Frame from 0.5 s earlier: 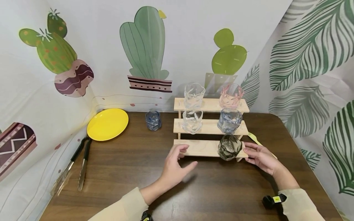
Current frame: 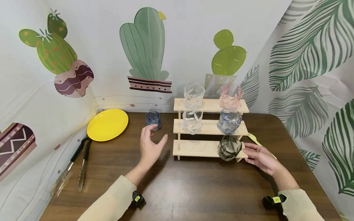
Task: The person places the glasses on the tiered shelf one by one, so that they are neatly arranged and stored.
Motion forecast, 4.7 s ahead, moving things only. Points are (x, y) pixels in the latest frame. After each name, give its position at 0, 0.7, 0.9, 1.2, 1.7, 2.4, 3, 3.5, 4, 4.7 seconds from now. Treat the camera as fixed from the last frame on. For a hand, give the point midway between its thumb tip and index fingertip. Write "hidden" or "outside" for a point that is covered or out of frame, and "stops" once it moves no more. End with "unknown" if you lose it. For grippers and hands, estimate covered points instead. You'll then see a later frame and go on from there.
blue textured glass: (154, 120) (153, 119) (152, 118) (152, 118) (152, 118) (153, 123) (158, 136) (179, 146) (193, 145) (193, 146)
left hand: (163, 131) (154, 117) (154, 117) (154, 118) (154, 118) (156, 123) (162, 136) (183, 146) (197, 146) (197, 145)

